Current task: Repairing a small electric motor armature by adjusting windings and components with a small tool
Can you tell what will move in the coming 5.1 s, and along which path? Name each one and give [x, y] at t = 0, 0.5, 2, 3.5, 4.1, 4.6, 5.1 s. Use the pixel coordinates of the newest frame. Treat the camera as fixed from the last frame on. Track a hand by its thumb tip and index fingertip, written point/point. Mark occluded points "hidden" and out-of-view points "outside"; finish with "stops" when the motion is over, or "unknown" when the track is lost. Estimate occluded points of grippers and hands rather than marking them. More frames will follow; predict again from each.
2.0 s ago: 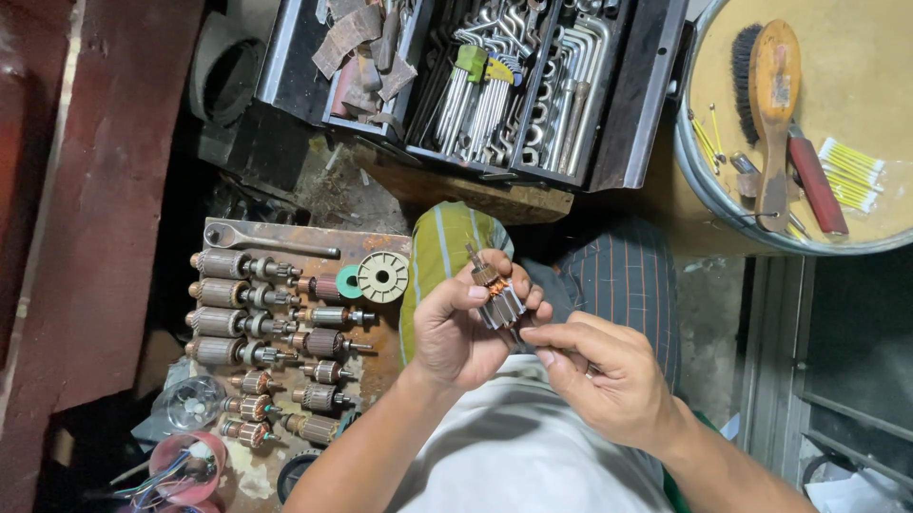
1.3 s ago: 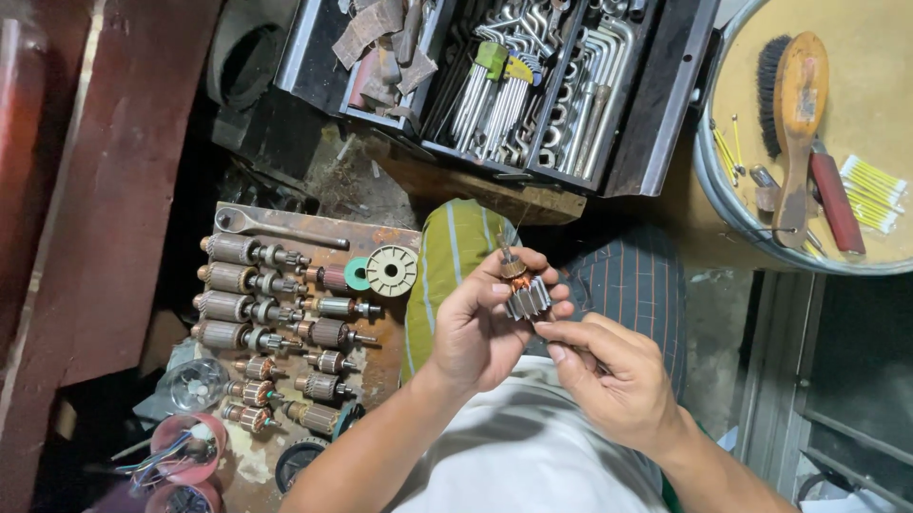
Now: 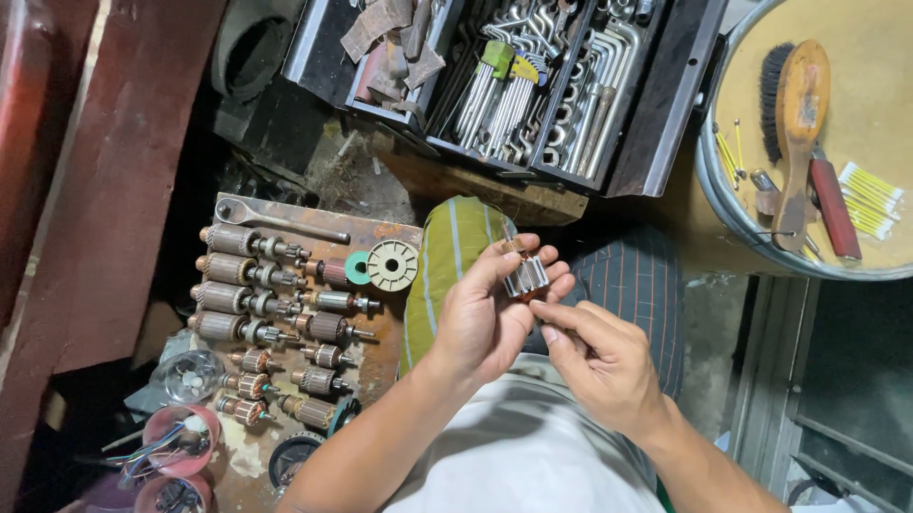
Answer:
small copper-wound motor armature: [524, 274] [524, 270] [544, 286] [547, 300] [540, 306] stops
left hand: [518, 259]/[531, 244] [515, 249]/[528, 240] [545, 270]/[531, 259] [542, 303]/[552, 269] [529, 299]/[552, 269] [527, 298]/[544, 273] [525, 300]/[541, 273]
right hand: [550, 333]/[536, 308] [542, 329]/[544, 298] [578, 279]/[573, 279] [571, 293]/[565, 292] [560, 300]/[557, 298] stops

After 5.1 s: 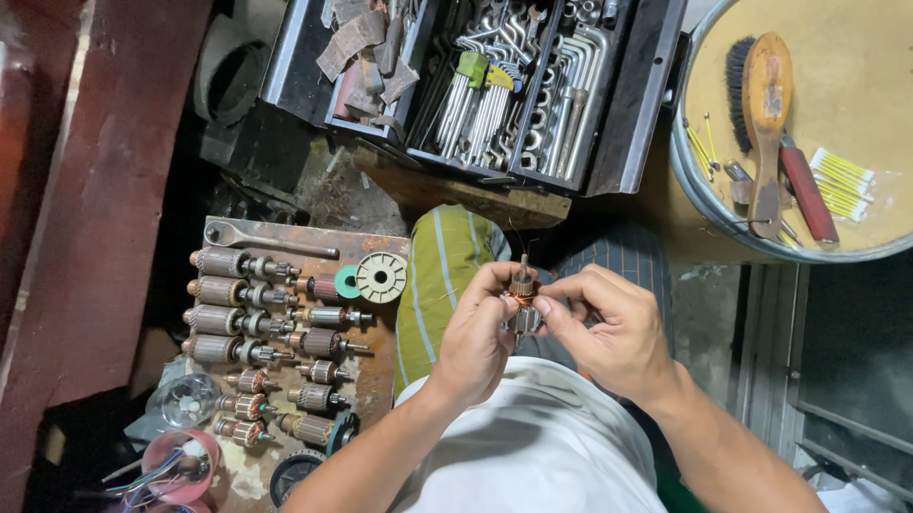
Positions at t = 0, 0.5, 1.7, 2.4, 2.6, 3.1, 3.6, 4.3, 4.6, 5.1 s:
small copper-wound motor armature: [522, 309] [532, 309] [543, 312] [554, 305] [548, 279] [576, 245] [581, 240] [585, 239] [588, 237] [592, 236]
left hand: [511, 302]/[525, 274] [538, 324]/[539, 271] [537, 326]/[547, 271] [556, 318]/[550, 274] [551, 292]/[538, 253] [558, 239]/[564, 228] [552, 229]/[561, 224] [552, 216]/[557, 215] stops
right hand: [545, 299]/[538, 297] [556, 292]/[555, 294] [563, 284]/[563, 283] [530, 270]/[527, 258] [584, 272]/[563, 252] [562, 275]/[577, 223] [572, 263]/[574, 221] [578, 258]/[577, 220] [586, 250]/[579, 219] [589, 253]/[581, 223]

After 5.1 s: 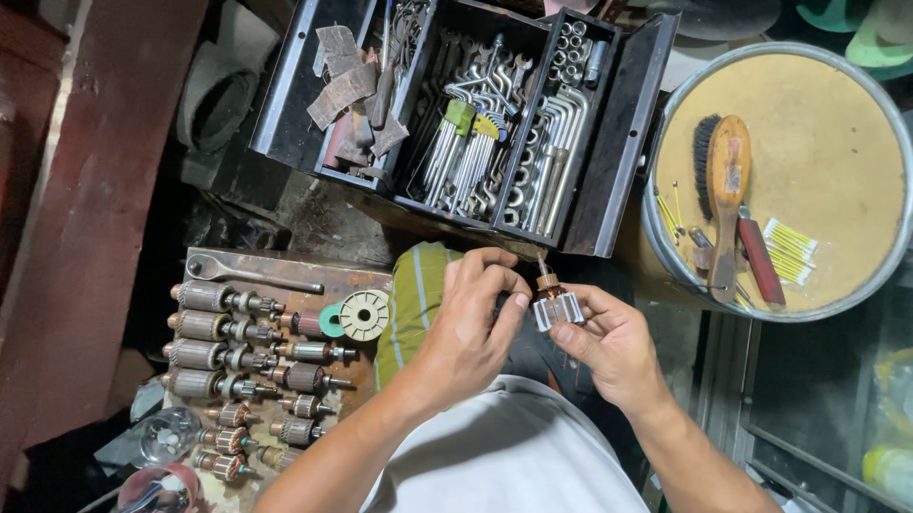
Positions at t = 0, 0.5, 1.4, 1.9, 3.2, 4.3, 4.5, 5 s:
left hand: [523, 296]/[523, 297] [520, 294]/[521, 298] [523, 306]/[527, 307] [523, 307]/[526, 307] [543, 300]/[546, 296] [550, 287]/[551, 283] [547, 285]/[550, 279] [538, 284]/[540, 280]
right hand: [553, 325]/[548, 291] [547, 333]/[549, 290] [553, 328]/[547, 294] [551, 332]/[549, 297] [545, 342]/[548, 300] stops

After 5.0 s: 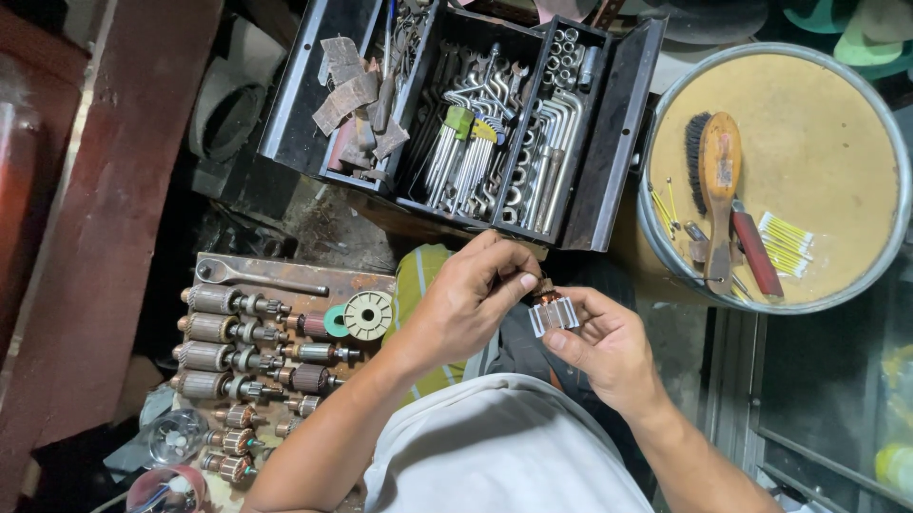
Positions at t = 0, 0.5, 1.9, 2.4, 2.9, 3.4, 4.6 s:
small copper-wound motor armature: [553, 313] [555, 312] [555, 312] [557, 312] [562, 301] [575, 281] [528, 309]
left hand: [533, 276]/[536, 272] [526, 277]/[537, 275] [525, 295]/[539, 293] [524, 300]/[541, 297] [537, 313]/[548, 292] [575, 409]/[595, 394] [539, 321]/[529, 268]
right hand: [545, 334]/[547, 294] [549, 335]/[551, 292] [546, 334]/[556, 284] [544, 336]/[556, 283] [550, 323]/[562, 274] [585, 306]/[564, 257] [566, 333]/[552, 271]

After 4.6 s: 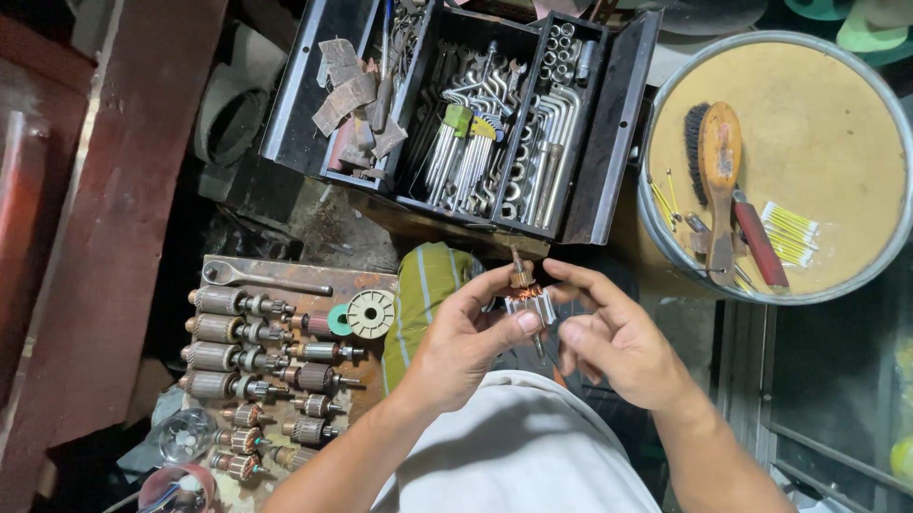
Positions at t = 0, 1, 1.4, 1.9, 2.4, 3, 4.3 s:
small copper-wound motor armature: [529, 306] [533, 319] [532, 322] [538, 322] [532, 321] [541, 325] [535, 329]
left hand: [539, 317]/[530, 265] [547, 334]/[538, 277] [540, 332]/[538, 281] [528, 328]/[553, 287] [516, 325]/[549, 287] [534, 329]/[557, 287] [520, 314]/[542, 293]
right hand: [568, 329]/[552, 268] [573, 314]/[550, 303] [578, 305]/[545, 304] [571, 307]/[552, 302] [578, 301]/[566, 298] [566, 323]/[561, 273] [569, 315]/[561, 304]

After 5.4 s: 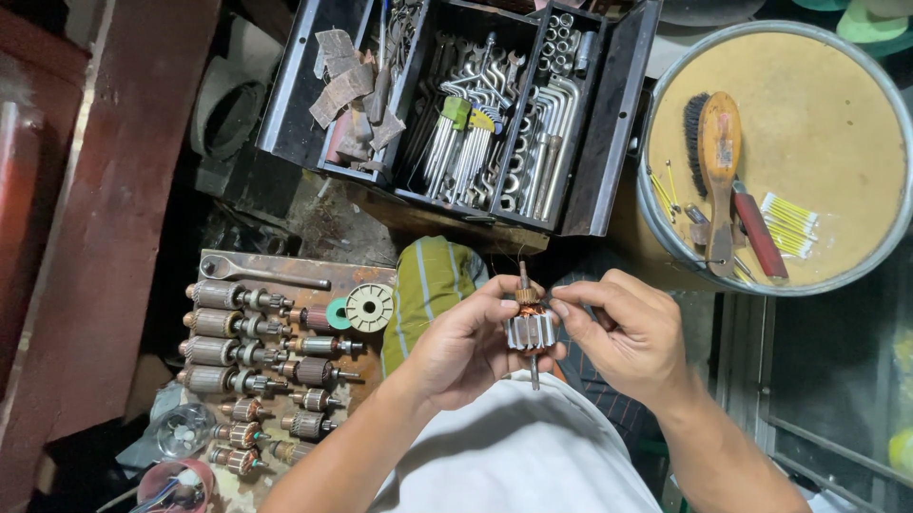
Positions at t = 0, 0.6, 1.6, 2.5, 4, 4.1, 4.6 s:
small copper-wound motor armature: [529, 326] [530, 325] [518, 320] [507, 315] [631, 277] stops
red-handled knife: [758, 232] [758, 232] [758, 232] [758, 232] [797, 207] [776, 207] [776, 210]
left hand: [514, 307]/[539, 291] [515, 307]/[538, 291] [538, 329]/[517, 296] [526, 315]/[526, 300] [645, 265]/[646, 265] stops
right hand: [560, 302]/[554, 295] [562, 304]/[558, 298] [566, 305]/[560, 295] [567, 301]/[563, 294] [773, 230]/[786, 213] [760, 226]/[774, 209] [753, 239]/[773, 206]

